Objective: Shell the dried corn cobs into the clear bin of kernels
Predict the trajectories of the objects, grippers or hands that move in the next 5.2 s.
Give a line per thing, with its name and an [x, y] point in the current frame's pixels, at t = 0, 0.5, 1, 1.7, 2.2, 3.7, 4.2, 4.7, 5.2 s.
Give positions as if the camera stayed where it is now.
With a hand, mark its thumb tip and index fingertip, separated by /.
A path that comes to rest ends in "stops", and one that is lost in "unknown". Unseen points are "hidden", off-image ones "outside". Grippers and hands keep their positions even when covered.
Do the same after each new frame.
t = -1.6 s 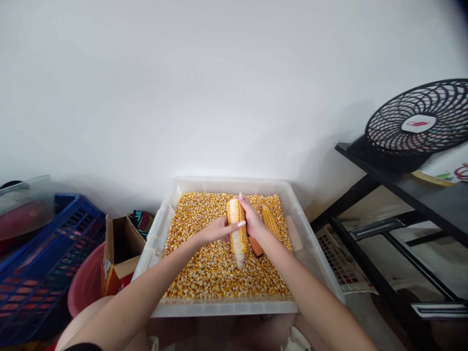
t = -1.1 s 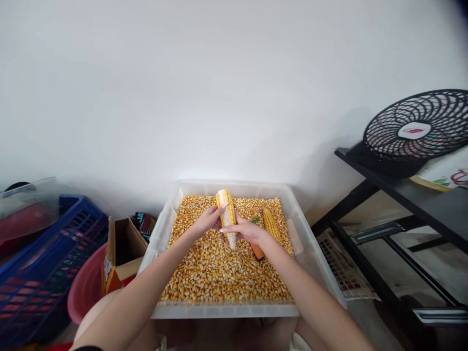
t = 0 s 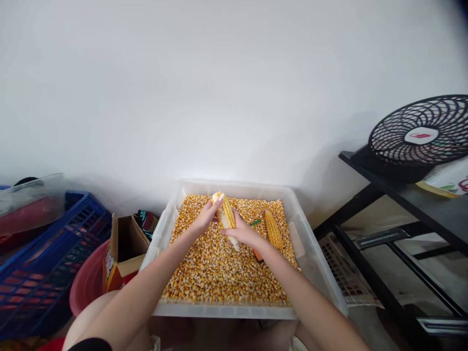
left hand: [221, 199]/[224, 205] [218, 198]/[223, 204] [215, 197]/[223, 205] [216, 195]/[220, 206] [218, 197]/[221, 205] [220, 200]/[223, 203] [226, 204]/[223, 204] [227, 208]/[225, 203] [223, 203]/[222, 204]

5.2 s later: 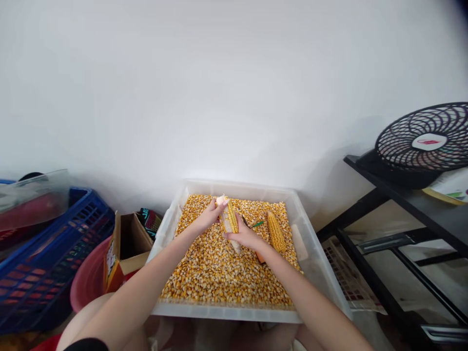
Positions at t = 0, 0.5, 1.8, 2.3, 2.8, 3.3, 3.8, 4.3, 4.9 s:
partly shelled corn cob: [230, 221] [231, 220] [230, 220] [230, 221] [229, 223] [229, 222] [230, 219] [227, 223] [246, 240]
left hand: [227, 203]/[226, 204] [230, 207]/[228, 202] [232, 211]/[227, 203] [232, 209]/[227, 204] [235, 215]/[226, 203] [235, 216]/[226, 201] [236, 215]/[226, 199] [238, 218]/[236, 210] [254, 237]/[253, 238]
right hand: [225, 236]/[231, 209] [226, 234]/[232, 209] [226, 235]/[230, 209] [226, 234]/[228, 211] [224, 235]/[227, 217] [225, 234]/[228, 216] [224, 232]/[230, 210] [238, 208]/[235, 206] [243, 207]/[246, 204]

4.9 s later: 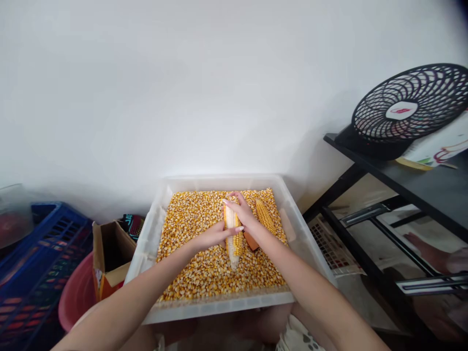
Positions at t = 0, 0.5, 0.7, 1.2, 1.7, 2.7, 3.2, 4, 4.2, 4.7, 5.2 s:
partly shelled corn cob: [233, 234] [233, 233] [234, 233] [234, 230] [234, 230] [237, 226] [238, 225] [237, 223] [238, 224] [237, 225] [235, 226]
left hand: [240, 230]/[241, 230] [241, 237]/[240, 231] [239, 237]/[239, 229] [241, 239]/[240, 226] [242, 242]/[241, 221] [243, 245]/[245, 224] [243, 249]/[243, 225] [244, 245]/[244, 227] [243, 245]/[243, 232] [243, 242]/[242, 236] [240, 236]/[237, 229]
right hand: [227, 201]/[231, 197] [227, 201]/[231, 196] [228, 200]/[232, 195] [228, 199]/[232, 194] [230, 198]/[234, 194] [235, 194]/[240, 191] [238, 193]/[242, 189] [238, 194]/[242, 191] [237, 194]/[241, 191] [235, 195]/[238, 194] [233, 195]/[235, 196]

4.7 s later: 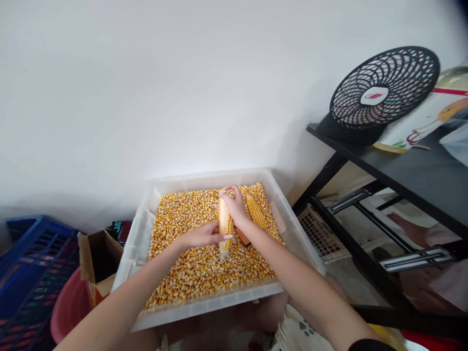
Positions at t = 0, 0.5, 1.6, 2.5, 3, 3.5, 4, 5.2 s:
partly shelled corn cob: [225, 223] [223, 224] [213, 216] [204, 215] [203, 214] [202, 215] [202, 213] [196, 220]
left hand: [231, 239]/[231, 233] [228, 234]/[226, 227] [218, 213]/[216, 214] [210, 209]/[203, 213] [208, 205]/[205, 207] [202, 208]/[205, 209] unknown
right hand: [222, 193]/[226, 191] [220, 193]/[223, 193] [219, 190]/[215, 196] unknown

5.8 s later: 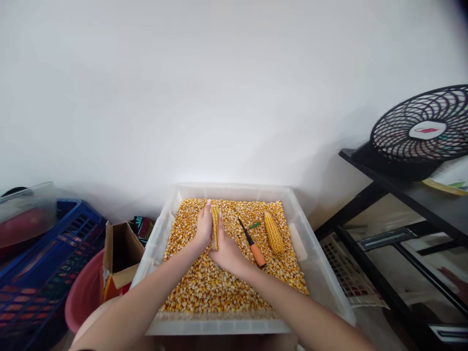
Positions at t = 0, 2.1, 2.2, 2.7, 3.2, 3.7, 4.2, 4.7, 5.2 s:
partly shelled corn cob: [214, 228] [218, 231] [219, 235] [227, 243] [231, 240] [231, 239] [234, 236] [239, 232] [236, 231]
left hand: [210, 204]/[215, 210] [223, 212]/[224, 210] [220, 211]/[224, 212] [229, 214]/[238, 219] [233, 218]/[244, 224] [232, 216]/[241, 223] [236, 220]/[242, 222] [242, 223]/[247, 226] [233, 219]/[242, 229]
right hand: [212, 252]/[221, 218] [213, 252]/[223, 215] [214, 260]/[220, 218] [232, 212]/[231, 215] [235, 211]/[237, 211] [236, 209]/[238, 208] [239, 210]/[241, 208] [247, 206]/[247, 206] [245, 206]/[246, 204]

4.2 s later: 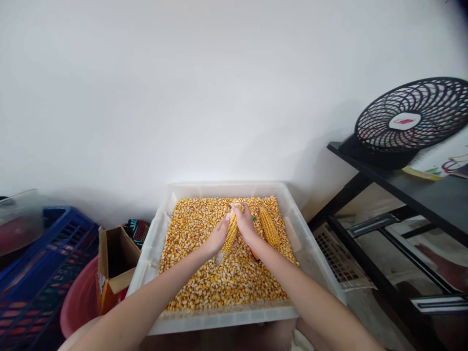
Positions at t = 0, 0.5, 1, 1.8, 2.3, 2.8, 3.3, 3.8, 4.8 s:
partly shelled corn cob: [230, 233] [235, 229] [232, 228] [236, 222] [238, 219] [240, 220] stops
left hand: [231, 217]/[237, 219] [237, 219]/[242, 222] [229, 216]/[238, 225] [231, 215]/[241, 225] [233, 217]/[240, 226] [234, 217]/[240, 226] stops
right hand: [234, 206]/[235, 205] [242, 203]/[242, 202] [240, 203]/[241, 201] [247, 199]/[246, 199] [249, 199]/[249, 201] [252, 197]/[252, 201] stops

